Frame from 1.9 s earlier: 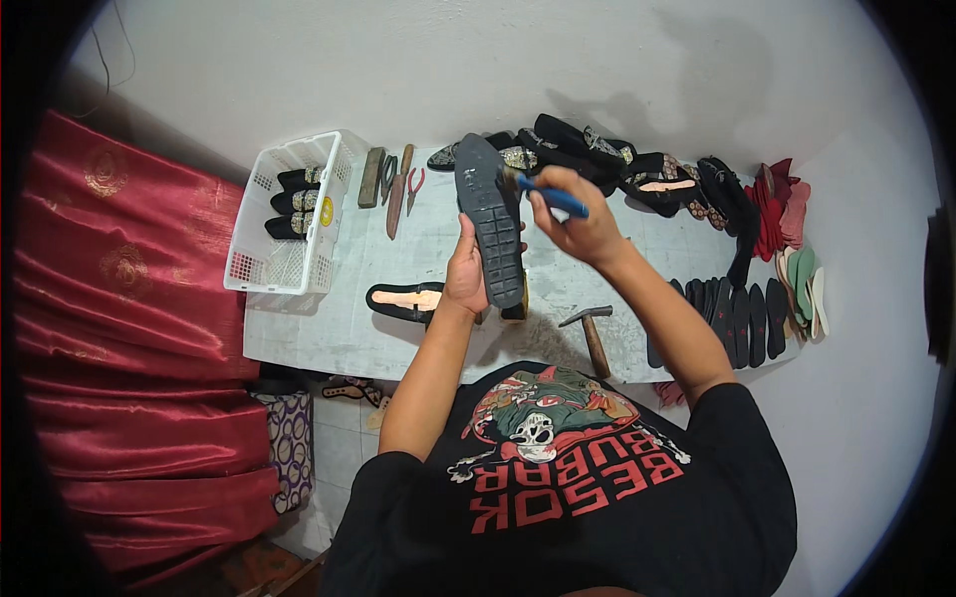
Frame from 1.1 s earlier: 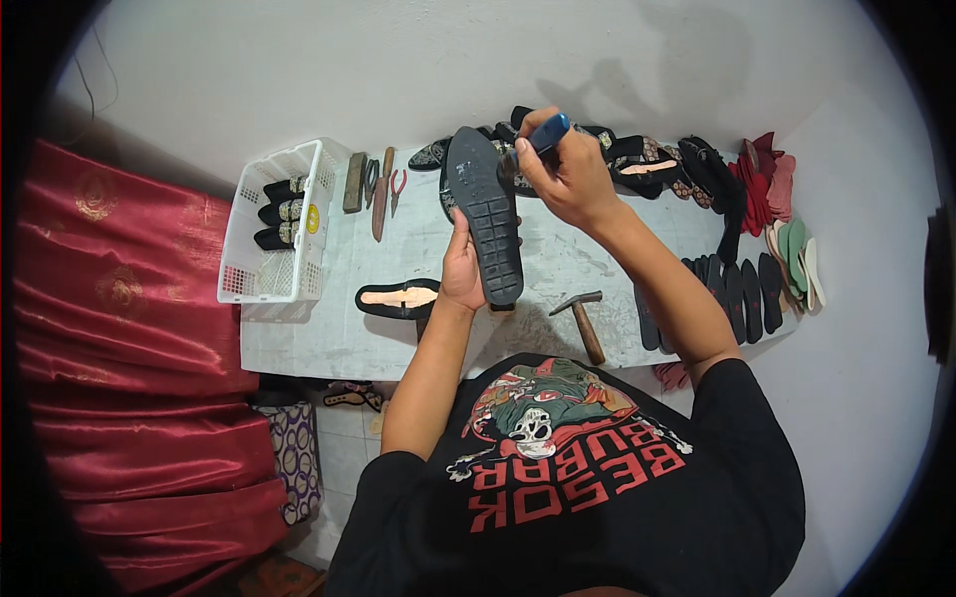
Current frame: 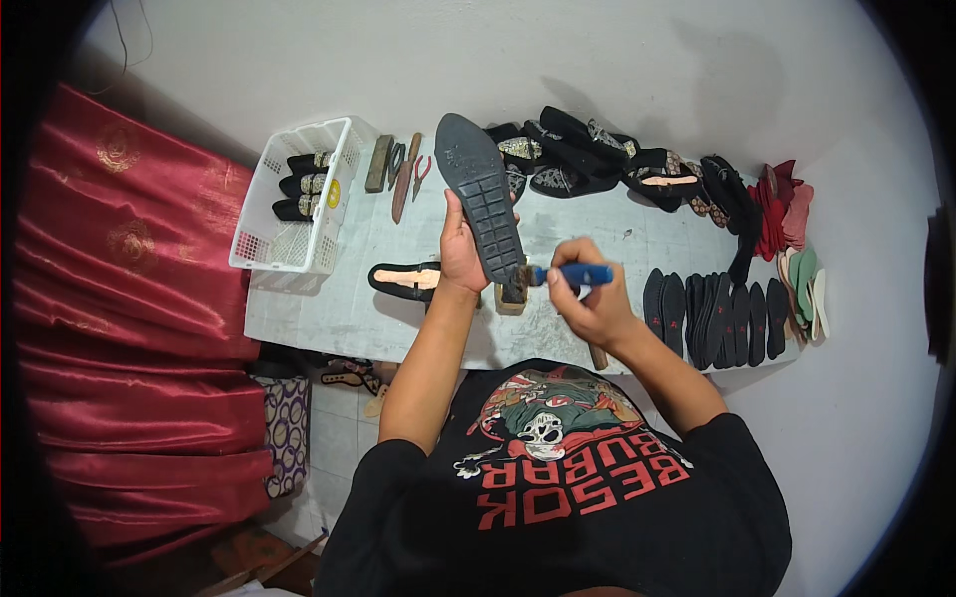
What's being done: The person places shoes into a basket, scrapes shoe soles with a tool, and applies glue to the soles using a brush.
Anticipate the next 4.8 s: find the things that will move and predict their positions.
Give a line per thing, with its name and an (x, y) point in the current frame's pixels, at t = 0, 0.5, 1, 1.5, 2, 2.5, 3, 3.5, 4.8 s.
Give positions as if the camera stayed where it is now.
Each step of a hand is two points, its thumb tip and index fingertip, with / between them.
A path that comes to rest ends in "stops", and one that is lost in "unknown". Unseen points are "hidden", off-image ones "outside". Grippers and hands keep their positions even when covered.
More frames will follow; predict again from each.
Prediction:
black rubber shoe sole: (480, 197) (499, 221) (584, 236) (588, 231) (585, 234) (597, 242) (596, 244) (574, 238) (594, 250)
blue-handled glue brush: (563, 275) (595, 280) (669, 162) (655, 163) (648, 158) (663, 166) (682, 173) (674, 238) (667, 210)
left hand: (439, 190)/(489, 174) (462, 212)/(504, 183) (545, 227)/(595, 226) (551, 219)/(604, 221) (552, 225)/(596, 222) (568, 233)/(597, 219) (574, 238)/(599, 220) (550, 234)/(577, 222) (564, 240)/(603, 238)
right hand: (550, 276)/(556, 268) (579, 279)/(584, 274) (642, 160)/(651, 156) (632, 163)/(640, 152) (627, 162)/(632, 155) (640, 171)/(646, 165) (656, 172)/(661, 167) (652, 242)/(658, 232) (647, 217)/(645, 206)

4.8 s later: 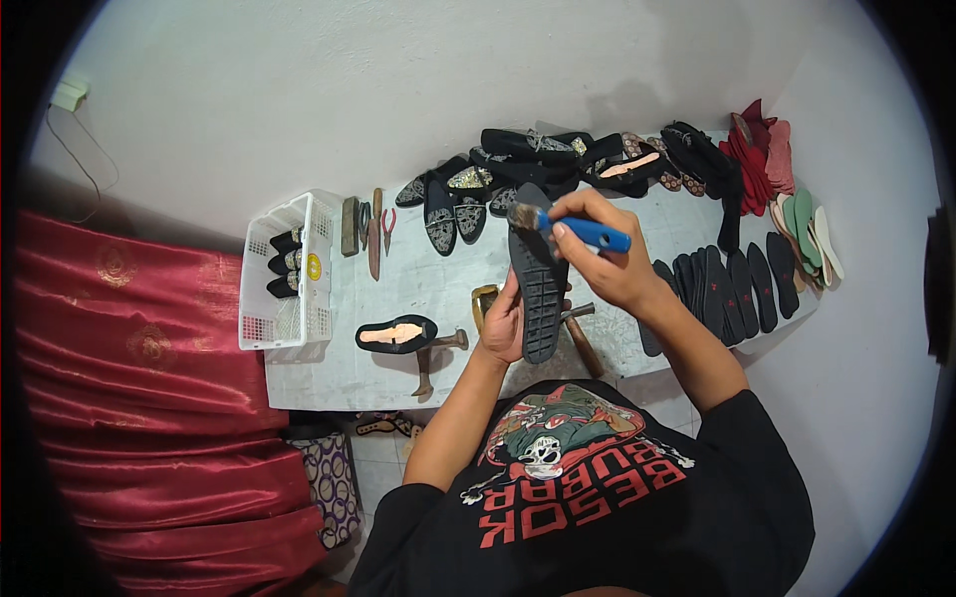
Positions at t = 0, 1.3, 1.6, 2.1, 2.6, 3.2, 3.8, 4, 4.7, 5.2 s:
black rubber shoe sole: (539, 275) (407, 304) (461, 321) (335, 320) (348, 298) (501, 342) (499, 369) (452, 338) (401, 331) (404, 336)
blue-handled glue brush: (572, 228) (535, 324) (507, 331) (497, 311) (495, 336) (488, 331) (488, 331) (488, 331) hidden hidden
left hand: (506, 273)/(546, 260) (381, 313)/(405, 274) (440, 327)/(453, 300) (319, 328)/(336, 305) (329, 305)/(347, 283) (482, 381)/(493, 351) (477, 379)/(496, 367) (438, 353)/(454, 342) (378, 356)/(377, 326) (375, 357)/(374, 325)
right hand: (559, 238)/(558, 226) (534, 333)/(529, 326) (502, 331)/(493, 321) (510, 318)/(506, 305) (521, 355)/(498, 335) (516, 286)/(501, 277) (506, 357)/(514, 363) (468, 337)/(472, 333) (427, 354)/(426, 318) (432, 358)/(433, 323)

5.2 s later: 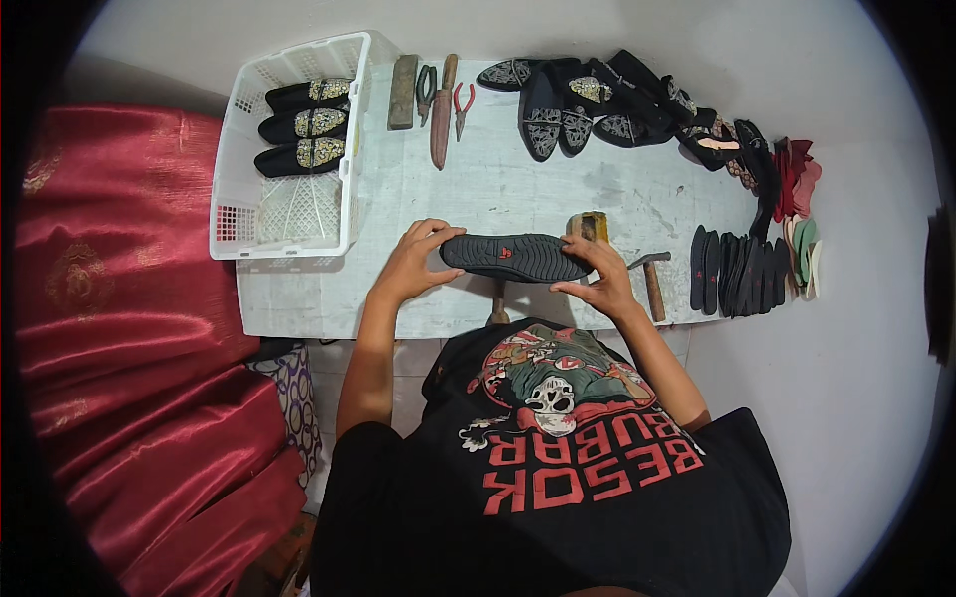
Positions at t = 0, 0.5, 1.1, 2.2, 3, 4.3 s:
right hand: (556, 291)/(568, 250) (557, 290)/(563, 250) (564, 285)/(566, 243) (551, 292)/(546, 233) (558, 291)/(547, 233) (567, 284)/(562, 244)

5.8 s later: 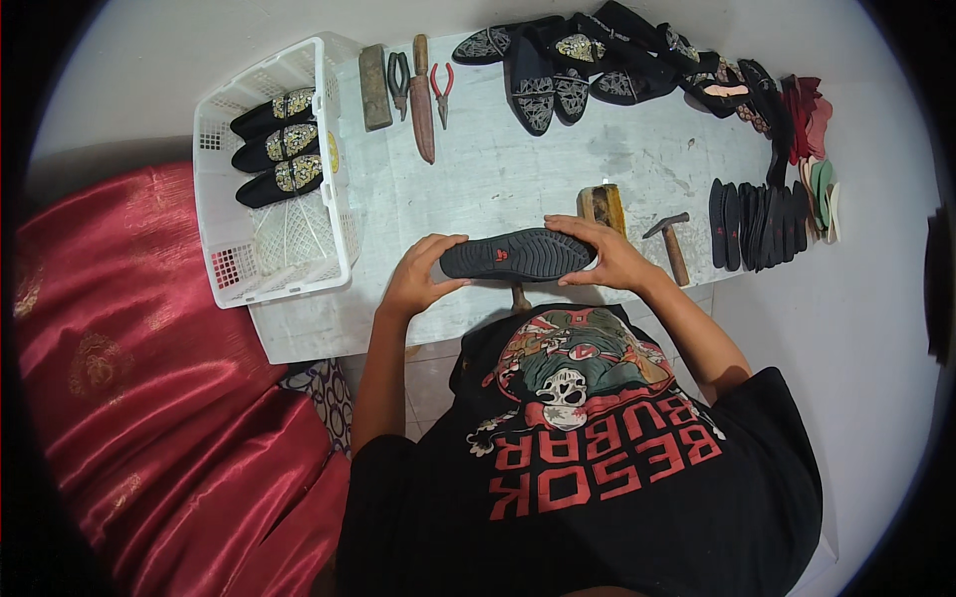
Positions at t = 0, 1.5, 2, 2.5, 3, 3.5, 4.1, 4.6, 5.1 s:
wooden-handled hammer: (674, 246) (674, 246) (674, 246) (659, 239) (658, 234) (703, 218) (621, 240) (609, 234) (593, 252)
left hand: (467, 285)/(465, 239) (547, 267)/(556, 242) (537, 258)/(509, 252) (517, 251)/(523, 251) (546, 252)/(542, 247) (559, 252)/(560, 247) (560, 253)/(559, 242) (540, 259)/(549, 232) (540, 264)/(554, 235)
right hand: (565, 289)/(549, 227) (562, 260)/(545, 246) (664, 236)/(666, 217) (658, 261)/(665, 234) (661, 251)/(661, 226) (692, 221)/(690, 207) (621, 251)/(611, 214) (621, 243)/(598, 209) (607, 264)/(585, 233)

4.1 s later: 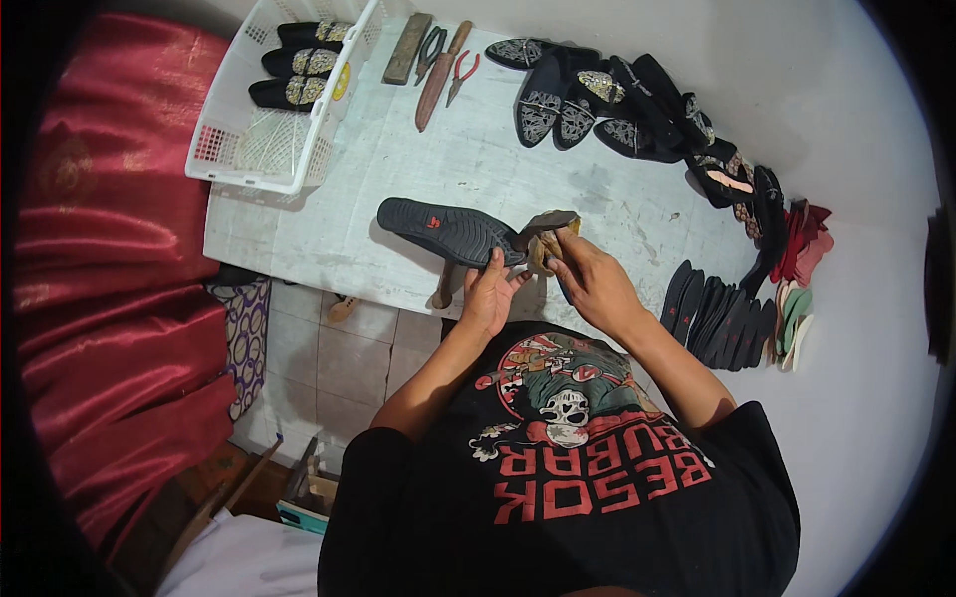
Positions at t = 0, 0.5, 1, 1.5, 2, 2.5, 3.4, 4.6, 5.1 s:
wooden-handled hammer: (557, 252) (545, 237) (524, 252) (524, 227) (507, 234) (497, 241) (506, 221) (485, 233) (471, 235)
left hand: (497, 251)/(502, 242) (475, 248)/(496, 231) (473, 252)/(499, 232) (476, 252)/(495, 234) (473, 252)/(491, 232) (470, 254)/(486, 266) (451, 243)/(383, 215) (454, 251)/(381, 224) (443, 248)/(386, 223)
right hand: (553, 263)/(557, 225) (554, 252)/(542, 208) (534, 270)/(523, 230) (531, 250)/(518, 204) (517, 251)/(506, 208) (508, 259)/(495, 216) (507, 243)/(500, 200) (493, 251)/(481, 204) (476, 254)/(461, 204)

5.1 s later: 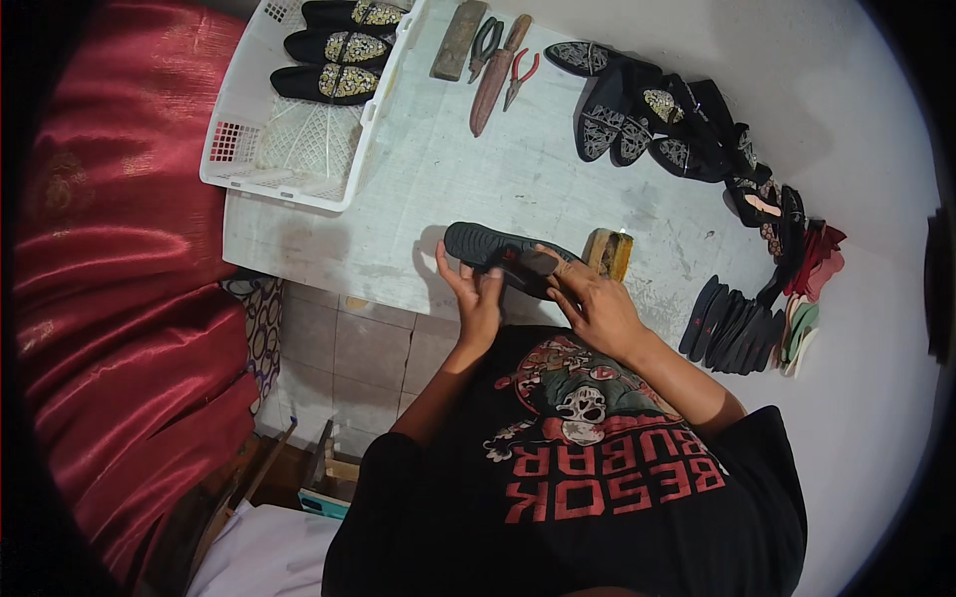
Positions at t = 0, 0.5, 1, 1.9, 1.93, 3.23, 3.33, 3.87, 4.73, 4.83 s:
wooden-handled hammer: (553, 278) (550, 272) (540, 271) (571, 261) (572, 265) (596, 316) (597, 318) (656, 352) (630, 322) (630, 325)
left hand: (508, 274)/(442, 241) (452, 225)/(471, 217) (450, 222)/(471, 219) (476, 249)/(443, 205) (479, 250)/(461, 204) (538, 301)/(558, 269) (539, 301)/(558, 268) (537, 299)/(555, 266) (521, 285)/(526, 255) (519, 284)/(525, 254)
right hand: (554, 292)/(544, 244) (554, 286)/(542, 239) (540, 284)/(531, 237) (565, 271)/(567, 255) (567, 275)/(570, 260) (598, 329)/(597, 291) (597, 333)/(598, 297) (646, 347)/(660, 337) (624, 325)/(641, 313) (644, 331)/(662, 325)

